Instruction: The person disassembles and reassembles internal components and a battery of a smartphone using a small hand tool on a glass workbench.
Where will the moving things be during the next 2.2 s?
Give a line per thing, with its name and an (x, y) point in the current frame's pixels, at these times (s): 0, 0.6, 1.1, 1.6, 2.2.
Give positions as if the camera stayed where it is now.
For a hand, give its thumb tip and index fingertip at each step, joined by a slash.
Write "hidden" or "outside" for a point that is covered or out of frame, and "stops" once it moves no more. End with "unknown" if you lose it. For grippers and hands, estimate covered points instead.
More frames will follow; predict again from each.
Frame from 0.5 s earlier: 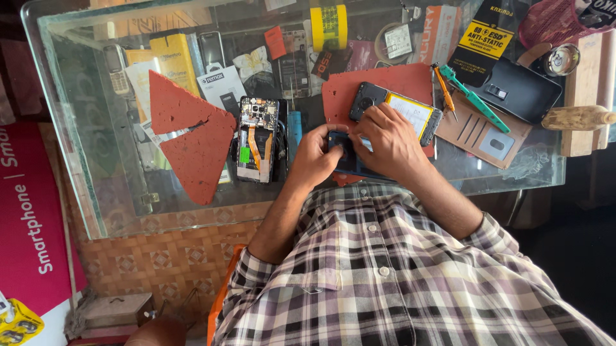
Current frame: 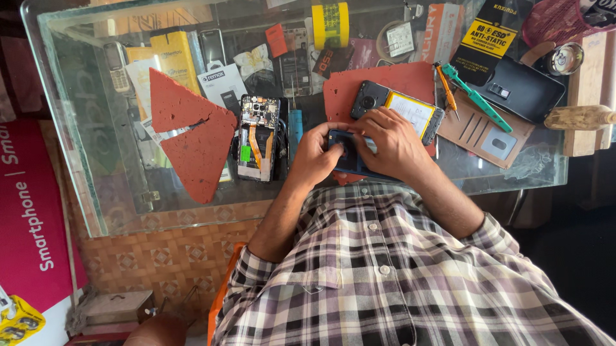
dark blue phone back cover: (362, 160) (349, 162) stops
black smartphone with exposed yellow-edged battery: (398, 111) (396, 110) (394, 112) (392, 115) (365, 150)
left hand: (340, 147)/(349, 130) (319, 152)/(327, 137) (320, 152)/(326, 137) (319, 151)/(327, 136) (313, 135)/(334, 136)
right hand: (358, 140)/(356, 130) (392, 128)/(405, 95) (387, 138)/(405, 90) (389, 132)/(403, 99) (379, 160)/(368, 146)

